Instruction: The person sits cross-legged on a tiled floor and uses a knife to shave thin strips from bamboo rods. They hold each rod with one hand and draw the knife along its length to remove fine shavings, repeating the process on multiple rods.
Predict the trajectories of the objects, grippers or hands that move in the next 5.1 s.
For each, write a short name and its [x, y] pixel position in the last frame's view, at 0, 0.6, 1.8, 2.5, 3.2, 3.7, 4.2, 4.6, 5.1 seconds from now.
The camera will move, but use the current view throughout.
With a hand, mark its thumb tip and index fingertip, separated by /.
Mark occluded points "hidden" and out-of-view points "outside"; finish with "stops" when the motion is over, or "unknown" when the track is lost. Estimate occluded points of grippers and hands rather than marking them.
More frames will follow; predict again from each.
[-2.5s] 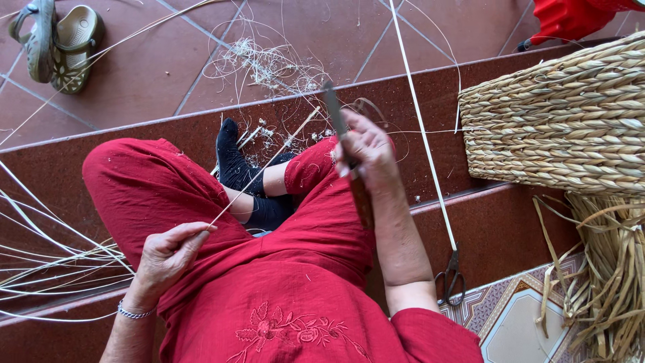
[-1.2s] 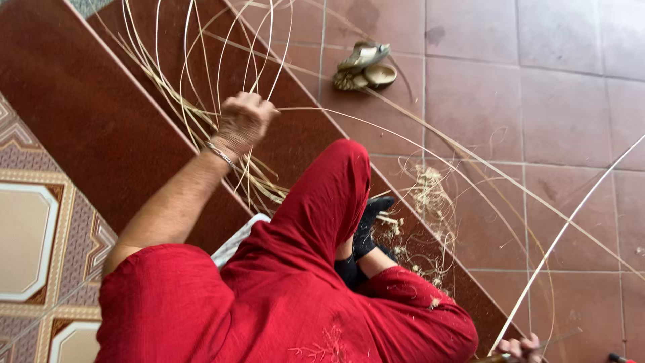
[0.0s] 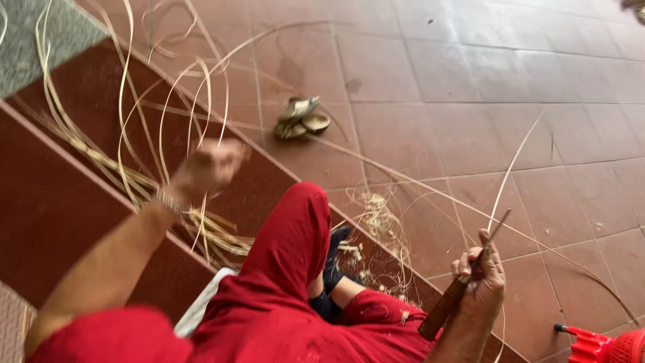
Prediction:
knife with wooden handle: [464, 279] [414, 293] [399, 278] [381, 294] [378, 329] outside [353, 333] outside [411, 360]
thin bamboo strip: [418, 194] [418, 194] [418, 194] [366, 121] [403, 163] [379, 175] [408, 229] [465, 312] [461, 288]
left hand: [234, 177]/[230, 180] [72, 140]/[67, 133] [186, 119]/[182, 82] [228, 133]/[232, 135] [281, 222]/[294, 211] [280, 240]/[289, 236] [310, 305]/[317, 305] [285, 200]/[293, 196] [245, 247]/[265, 195]
right hand: [491, 252]/[484, 234] [424, 263]/[417, 255] [409, 258]/[403, 248] [394, 269]/[389, 259] [394, 304]/[388, 287] outside/[433, 338] [363, 315]/[357, 287] [423, 353]/[412, 329] [424, 354]/[412, 330]

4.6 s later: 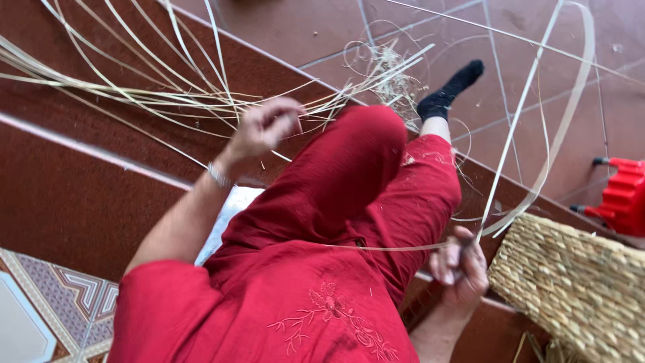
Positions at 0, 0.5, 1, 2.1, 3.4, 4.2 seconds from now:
knife with wooden handle: [459, 270] [459, 257] [455, 245] [436, 198] [379, 203] [348, 202]
thin bamboo strip: [524, 207] [518, 179] [506, 176] [481, 158] [406, 150] [383, 134]
bundle of bamboo strips: [141, 96] [141, 96] [128, 131] [171, 143] stops
left hand: [293, 121]/[301, 113] [271, 172]/[274, 112] [171, 140]/[171, 142] [362, 188]/[370, 182] [342, 197]/[346, 205] [319, 195]/[325, 191]
right hand: [473, 253]/[460, 231] [474, 250]/[459, 229] [471, 224]/[458, 208] [449, 177]/[440, 157] [380, 192]/[373, 179] [346, 192]/[339, 177]

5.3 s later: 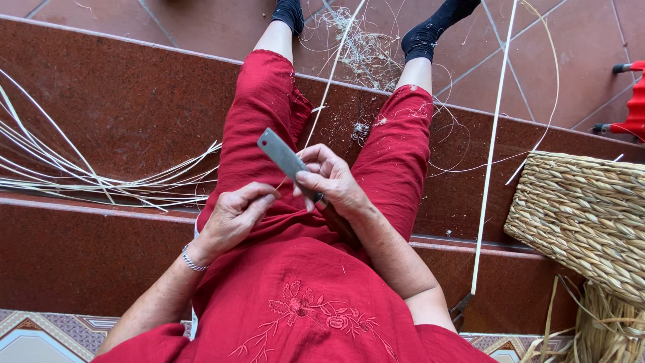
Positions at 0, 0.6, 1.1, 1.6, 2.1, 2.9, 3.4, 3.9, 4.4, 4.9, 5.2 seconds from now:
knife with wooden handle: [310, 188] [322, 170] [303, 192] [303, 188] [327, 166] [324, 170] [345, 153] [349, 154] [323, 173] [321, 174] [333, 165]
thin bamboo strip: [326, 93] [351, 101] [347, 103] [346, 102] [357, 106] [352, 100] [368, 101] [367, 103] [357, 117] [350, 119] [355, 121]
left hand: [270, 200]/[278, 195] [236, 225]/[244, 214] [276, 189]/[286, 179] [280, 190]/[286, 183] [269, 202]/[277, 193] [286, 186]/[295, 182] [254, 207]/[264, 201] [237, 203]/[246, 192] [291, 175]/[298, 163] [290, 179]/[296, 167] [287, 186]/[295, 175]
right hand: [302, 174]/[300, 161] [315, 154]/[314, 140] [296, 182]/[292, 171] [298, 180]/[295, 167] [323, 155]/[322, 145] [320, 158]/[318, 149] [343, 136]/[343, 128] [348, 133]/[348, 123] [319, 159]/[315, 147] [316, 163]/[313, 156] [330, 152]/[330, 145]

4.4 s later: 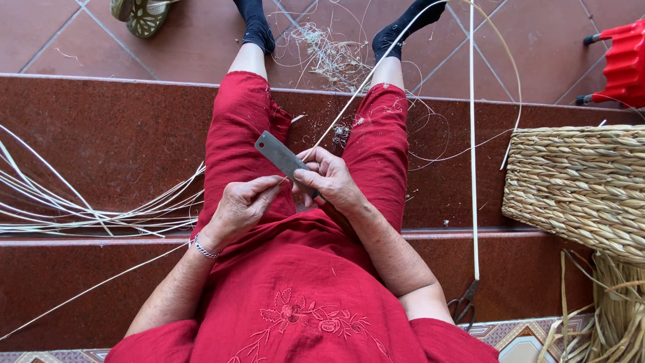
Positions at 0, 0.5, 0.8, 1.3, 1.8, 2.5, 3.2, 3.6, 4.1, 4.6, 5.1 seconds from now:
knife with wooden handle: [306, 184] [305, 186] [315, 175] [328, 163] [331, 159] [321, 167] [318, 177] [337, 166] [337, 167] [319, 183] [339, 176]
thin bamboo strip: [331, 126] [324, 129] [329, 130] [333, 131] [332, 131] [321, 139] [315, 151] [324, 152] [323, 152] [308, 166] [321, 159]
left hand: [276, 191]/[281, 178] [276, 194]/[280, 182] [273, 201]/[279, 190] [243, 223]/[252, 212] [217, 225]/[224, 209] [266, 199]/[275, 195] [263, 205]/[270, 195] [246, 216]/[256, 207] [233, 220]/[242, 210] [284, 192]/[292, 182] [279, 196]/[288, 187]
right hand: [300, 172]/[296, 160] [298, 175]/[295, 169] [310, 163]/[310, 157] [323, 148]/[323, 141] [329, 140]/[329, 136] [318, 153]/[317, 147] [313, 162]/[313, 156] [335, 149]/[334, 144] [332, 151]/[332, 145] [313, 171]/[311, 163] [333, 160]/[330, 151]

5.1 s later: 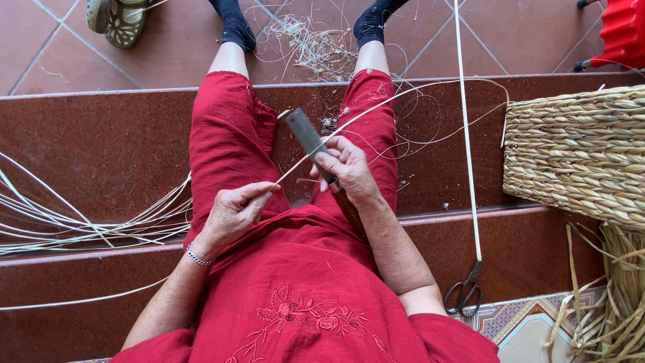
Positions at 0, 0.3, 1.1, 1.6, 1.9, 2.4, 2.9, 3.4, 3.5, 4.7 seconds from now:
knife with wooden handle: [326, 171] [311, 184] [341, 165] [334, 176] [328, 179] [344, 187] [346, 177] [340, 190] [333, 189] [341, 192]
thin bamboo strip: [307, 156] [301, 166] [315, 157] [311, 158] [307, 160] [306, 154] [311, 162] [310, 168] [308, 173] [316, 177]
left hand: [269, 197]/[277, 187] [275, 194]/[280, 181] [267, 201]/[274, 190] [283, 184]/[287, 170] [297, 161]/[294, 158] [292, 166]/[297, 165] [299, 173]/[302, 170] [294, 180]/[297, 176] [292, 183]/[295, 178] [296, 192]/[300, 184]
right hand: [319, 156]/[316, 147] [303, 172]/[299, 161] [337, 146]/[336, 142] [329, 155]/[326, 148] [322, 161]/[321, 152] [337, 168]/[335, 149] [344, 161]/[344, 137] [334, 170]/[329, 153] [326, 170]/[323, 157] [338, 171]/[336, 166]

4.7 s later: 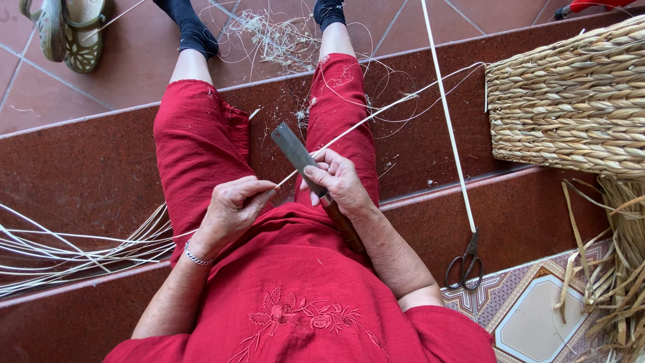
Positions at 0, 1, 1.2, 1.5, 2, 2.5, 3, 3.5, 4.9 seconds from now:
knife with wooden handle: [319, 188] [374, 163] [355, 164] [315, 157] [290, 188] [317, 170] [335, 156] [315, 170] [313, 188]
thin bamboo strip: [290, 176] [301, 175] [275, 176] [280, 162] [275, 170] [273, 185] [272, 189] [287, 167] [283, 156]
left hand: [271, 195]/[274, 186] [243, 211]/[246, 203] [195, 218]/[199, 205] [236, 236]/[238, 194] [266, 185]/[271, 178] [249, 216]/[255, 214] [237, 230]/[246, 227] [282, 181]/[276, 167] [272, 159]/[266, 159]
right hand: [312, 167]/[310, 162] [375, 136]/[373, 135] [353, 139]/[352, 137] [309, 139]/[307, 135] [282, 177]/[276, 168] [310, 150]/[308, 143] [329, 134]/[327, 129] [308, 152]/[304, 143] [305, 186]/[298, 164]

